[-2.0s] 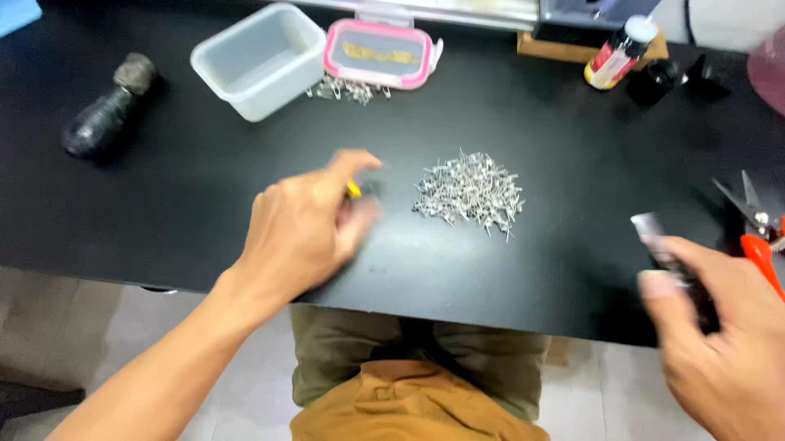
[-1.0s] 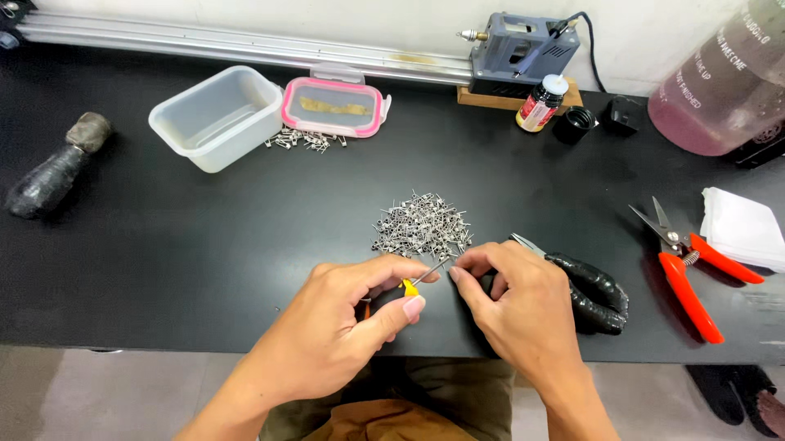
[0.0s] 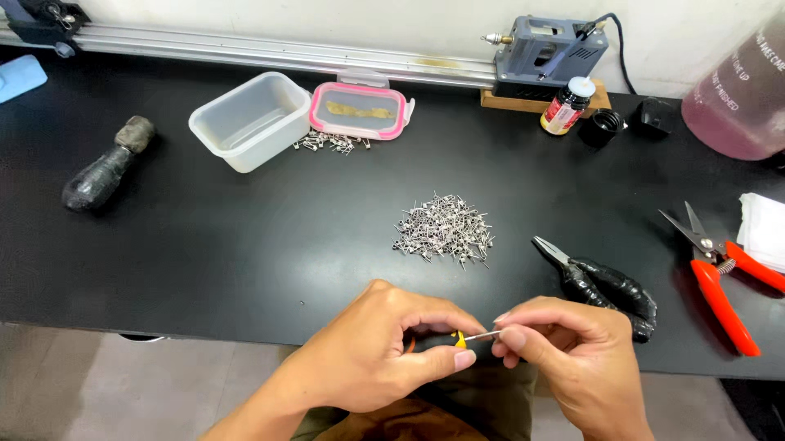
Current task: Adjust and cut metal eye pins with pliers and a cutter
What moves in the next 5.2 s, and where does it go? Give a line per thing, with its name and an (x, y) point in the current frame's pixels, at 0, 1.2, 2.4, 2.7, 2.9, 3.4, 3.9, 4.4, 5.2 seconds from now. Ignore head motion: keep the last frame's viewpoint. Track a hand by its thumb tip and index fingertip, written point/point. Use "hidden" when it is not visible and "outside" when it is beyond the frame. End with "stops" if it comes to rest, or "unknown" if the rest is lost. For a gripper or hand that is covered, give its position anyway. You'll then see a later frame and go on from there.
small screwdriver with black, orange and yellow handle: (450, 341) (445, 288) (439, 288) (452, 301) (444, 293) (448, 299) (448, 305) (446, 307) (412, 345)
pliers with black taped handles: (596, 284) (527, 316) (542, 328) (547, 327) (547, 326) (548, 331) (546, 338) stops
small coiled metal eye pin: (500, 332) (477, 257) (469, 267) (486, 290) (478, 275) (481, 286) (479, 295) (477, 295) (464, 303)
left hand: (473, 358)/(491, 347) (460, 298)/(483, 249) (453, 297)/(467, 248) (461, 314)/(489, 289) (462, 305)/(477, 271) (462, 313)/(481, 284) (458, 317)/(482, 301) (452, 318)/(477, 301) (454, 310)/(460, 315)
right hand: (501, 334)/(498, 331) (518, 317)/(518, 271) (535, 344)/(527, 297) (535, 323)/(527, 296) (533, 338)/(523, 297) (537, 340)/(525, 301) (537, 341)/(525, 305) (541, 342)/(522, 305) (540, 356)/(520, 309)

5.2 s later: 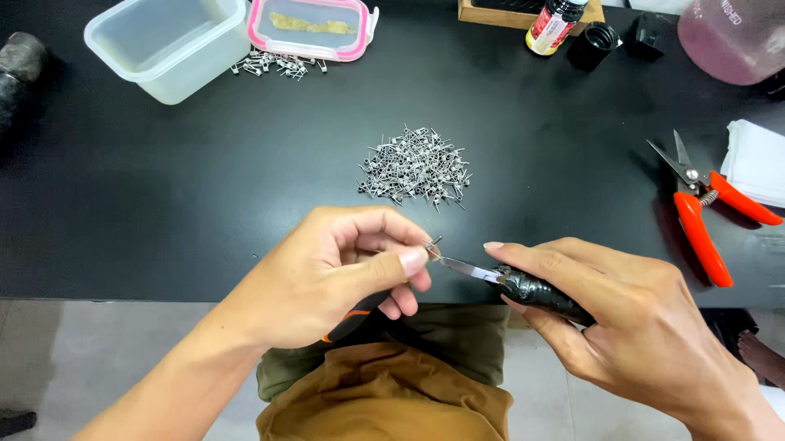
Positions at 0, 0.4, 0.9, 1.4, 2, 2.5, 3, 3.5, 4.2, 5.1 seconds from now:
small screwdriver with black, orange and yellow handle: (374, 300) (394, 284) (363, 266) (356, 270) hidden hidden (387, 317) (376, 279) (392, 255) (391, 251)
pliers with black taped handles: (518, 284) (515, 289) (513, 307) (541, 321) (527, 347) (527, 348) (524, 343) (532, 318) (517, 287) (505, 286)
small coiled metal eye pin: (433, 250) (429, 254) (426, 255) (419, 265) (416, 355) (417, 354) (431, 318) (427, 246) (444, 226) (439, 222)
left hand: (421, 259)/(428, 264) (419, 254)/(422, 272) (409, 255)/(418, 272) (403, 268)/(410, 264) (415, 345)/(409, 335) (417, 345)/(413, 334) (425, 336)/(432, 277) (393, 295)/(428, 243) (414, 272)/(448, 220) (413, 263)/(425, 183)
right hand: (515, 303)/(495, 254) (509, 308)/(493, 258) (503, 326)/(489, 270) (538, 351)/(506, 260) (495, 324)/(473, 308) (500, 327)/(476, 309) (501, 333)/(478, 296) (512, 331)/(483, 276) (501, 301)/(492, 234) (493, 299)/(481, 246)

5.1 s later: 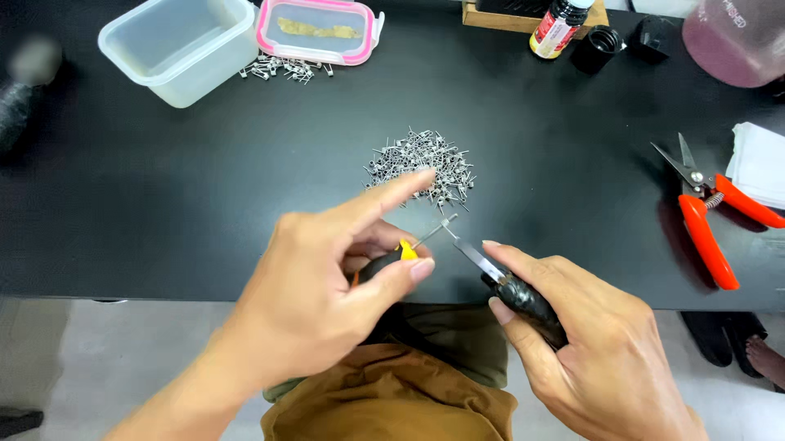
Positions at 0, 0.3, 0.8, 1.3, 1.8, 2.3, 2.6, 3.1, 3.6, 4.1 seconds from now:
small screwdriver with black, orange and yellow handle: (400, 254) (403, 243) (408, 228) (417, 253) (404, 297) (401, 294) (396, 296) (370, 277) hidden hidden
pliers with black taped handles: (513, 289) (515, 278) (514, 275) (526, 275) (530, 282) (531, 287) (529, 292) (520, 317) (572, 327) (542, 346)
small coiled metal eye pin: (448, 225) (451, 226) (457, 228) (462, 230) (451, 239) (446, 252) (445, 254) (438, 252) (423, 288) (433, 346)
left hand: (422, 266)/(434, 187) (413, 233)/(458, 206) (405, 240)/(456, 215) (435, 264)/(463, 223) (436, 281)/(455, 270) (437, 256)/(443, 266) (432, 255)/(440, 268) (423, 252)/(432, 253) (419, 299)/(419, 282) (436, 337)/(431, 326)
right hand: (500, 302)/(489, 250) (508, 295)/(498, 251) (506, 296)/(496, 255) (519, 281)/(503, 236) (530, 296)/(508, 246) (538, 299)/(505, 250) (533, 305)/(505, 253) (514, 335)/(493, 275) (532, 320)/(539, 268) (543, 316)/(494, 296)

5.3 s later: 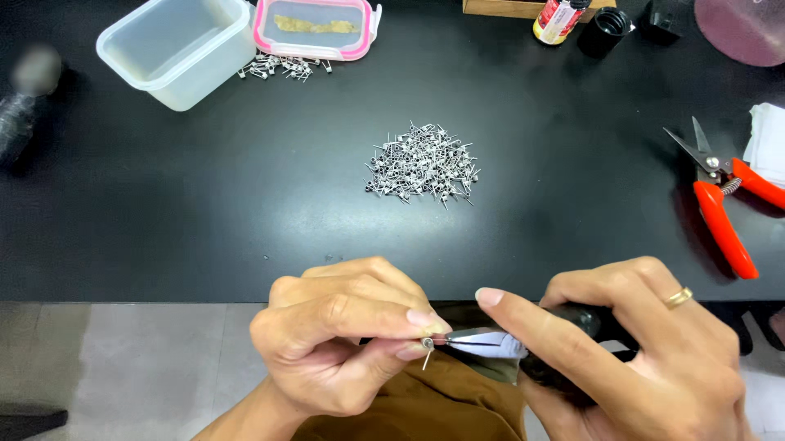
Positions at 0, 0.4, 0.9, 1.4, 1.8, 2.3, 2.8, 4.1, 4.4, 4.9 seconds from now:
small screwdriver with black, orange and yellow handle: hidden hidden hidden hidden hidden hidden hidden hidden (406, 309) (425, 287)
pliers with black taped handles: (542, 347) (579, 318) (555, 345) (539, 345) (547, 350) (544, 353) (539, 339) (552, 336) (563, 325) (545, 265)
small coiled metal eye pin: (428, 345) (431, 357) (437, 352) (433, 345) (432, 362) (431, 359) (438, 345) (431, 354) (464, 320) (484, 281)
left hand: (429, 329)/(425, 325) (431, 337)/(424, 330) (435, 324)/(421, 337) (423, 319)/(416, 333) (428, 352)/(416, 349) (432, 355)/(417, 345) (441, 340)/(428, 332) (433, 345)/(421, 344) (458, 321)/(452, 316) (441, 309)/(493, 291)
right hand: (574, 327)/(494, 294) (583, 295)/(530, 258) (544, 320)/(505, 287) (537, 316)/(486, 292) (544, 327)/(477, 319) (534, 331)/(480, 311) (563, 303)/(486, 292) (560, 297)/(499, 294) (512, 318)/(518, 278) (503, 287)/(510, 251)

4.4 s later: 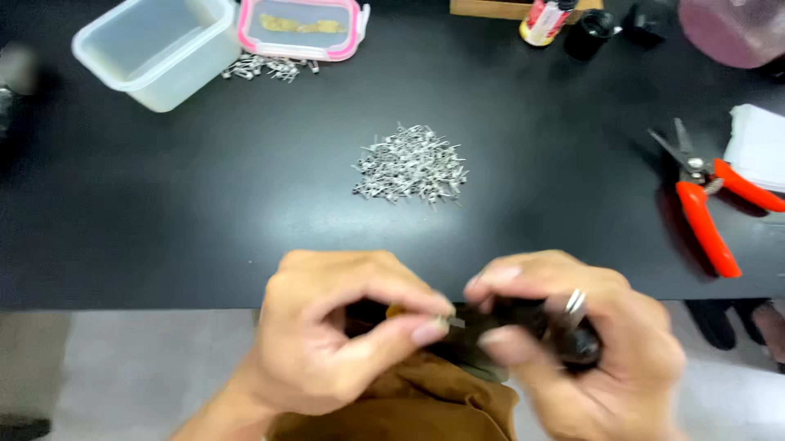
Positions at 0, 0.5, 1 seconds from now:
small screwdriver with black, orange and yellow handle: (390, 312) (410, 289) (381, 268)
pliers with black taped handles: (546, 326) (529, 265) (493, 309)
small coiled metal eye pin: (448, 322) (469, 282) (429, 269)
left hand: (442, 323)/(436, 319) (426, 311)/(477, 293) (403, 292)/(434, 270)
right hand: (495, 320)/(502, 279) (488, 288)/(494, 252) (477, 311)/(452, 284)

